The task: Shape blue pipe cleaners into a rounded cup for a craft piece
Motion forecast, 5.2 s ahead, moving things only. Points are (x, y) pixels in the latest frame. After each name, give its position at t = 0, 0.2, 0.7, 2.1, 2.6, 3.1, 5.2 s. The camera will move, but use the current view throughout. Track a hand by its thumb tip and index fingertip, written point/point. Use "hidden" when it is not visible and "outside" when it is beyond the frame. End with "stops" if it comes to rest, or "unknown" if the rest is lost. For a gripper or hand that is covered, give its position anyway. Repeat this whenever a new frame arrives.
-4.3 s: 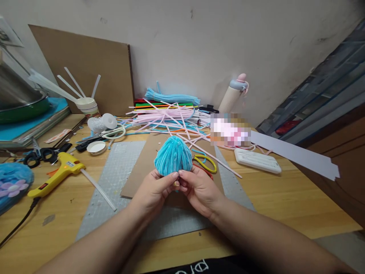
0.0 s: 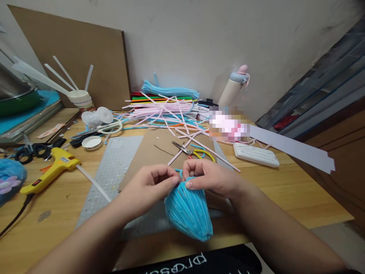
blue pipe cleaner cup: (189, 210) (190, 212) (197, 218) (180, 166) (167, 176) hidden (170, 183)
left hand: (181, 180)/(180, 186) (186, 187)/(179, 197) (189, 198)/(181, 203) (167, 156)/(179, 164) (152, 152)/(163, 165) unknown
right hand: (184, 187)/(186, 182) (183, 189)/(185, 183) (181, 192)/(184, 185) (184, 167)/(188, 152) (165, 204)/(169, 174) (184, 156)/(176, 169) (176, 148)/(178, 162)

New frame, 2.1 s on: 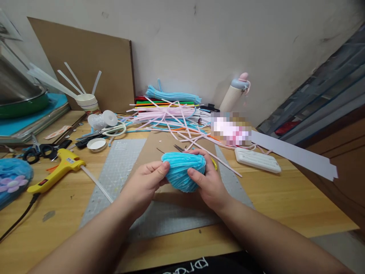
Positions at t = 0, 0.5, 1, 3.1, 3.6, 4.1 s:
blue pipe cleaner cup: (183, 170) (170, 179) hidden (173, 186) (167, 180) (169, 179)
left hand: (171, 159)/(182, 167) (155, 155)/(166, 168) unknown
right hand: (187, 170)/(191, 156) (168, 207)/(173, 177) (187, 159)/(179, 172) (179, 151)/(181, 165) (180, 156)/(178, 167) (182, 153)/(181, 163)

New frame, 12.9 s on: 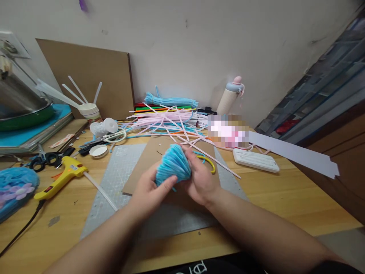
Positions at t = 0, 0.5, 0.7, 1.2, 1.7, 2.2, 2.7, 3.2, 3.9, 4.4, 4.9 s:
blue pipe cleaner cup: (173, 166) (177, 191) (180, 195) (178, 178) (170, 177) (174, 177) (175, 189) (176, 192) (180, 200) (176, 186) (173, 189)
left hand: (176, 176)/(177, 167) (182, 194)/(184, 156) (190, 204)/(192, 165) (167, 165)/(166, 163) (155, 165)/(158, 161) (157, 173)/(160, 170) (166, 176)/(170, 172) (167, 178)/(172, 174) (171, 178)/(167, 178) (166, 167)/(163, 166) (167, 168)/(164, 170)
right hand: (188, 146)/(177, 146) (175, 158)/(162, 167) (171, 164)/(157, 174) (178, 159)/(170, 160) (169, 174)/(166, 155) (178, 192)/(174, 168) (181, 177)/(174, 173) (181, 177)/(174, 176) (178, 177)/(174, 173) (177, 168)/(168, 166) (174, 171)/(171, 170)

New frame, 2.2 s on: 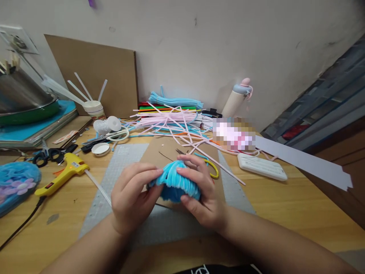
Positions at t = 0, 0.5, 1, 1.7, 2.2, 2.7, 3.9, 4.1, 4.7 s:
blue pipe cleaner cup: (177, 182) (177, 194) (178, 198) (182, 205) (179, 190) (175, 193) (175, 194) (176, 193) (181, 207)
left hand: (160, 177)/(163, 174) (168, 180)/(173, 176) (170, 181)/(174, 178) (173, 181)/(170, 181) (169, 170)/(165, 168) (169, 171)/(166, 173) (170, 174)/(167, 178) (167, 173)/(163, 177) (172, 184)/(172, 184)
right hand: (181, 199)/(177, 173) (184, 182)/(177, 177) (184, 181)/(177, 181) (181, 181)/(177, 177) (180, 172)/(171, 168) (177, 174)/(174, 174) (178, 173)/(174, 174) (179, 172)/(175, 169) (184, 184)/(175, 187)

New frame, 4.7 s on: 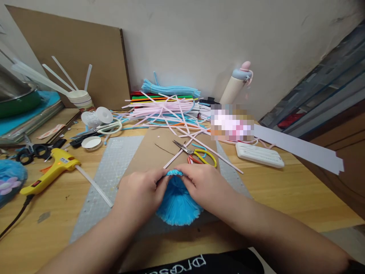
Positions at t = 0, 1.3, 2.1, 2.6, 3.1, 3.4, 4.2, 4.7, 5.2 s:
blue pipe cleaner cup: (179, 199) (177, 196) (176, 188) (172, 173) (174, 195) (176, 204) (175, 193) (151, 165) (180, 181)
left hand: (169, 176)/(168, 177) (167, 175)/(170, 180) (166, 155)/(180, 163) (159, 156)/(161, 147) (170, 161)/(169, 175) (178, 168)/(179, 181) (170, 160)/(181, 168) (142, 142)/(155, 149) (195, 204)/(188, 186)
right hand: (180, 176)/(172, 179) (178, 169)/(171, 167) (192, 173)/(181, 169) (188, 150)/(177, 156) (171, 162)/(176, 182) (167, 168)/(172, 185) (173, 156)/(166, 168) (187, 146)/(184, 147) (176, 169)/(172, 160)

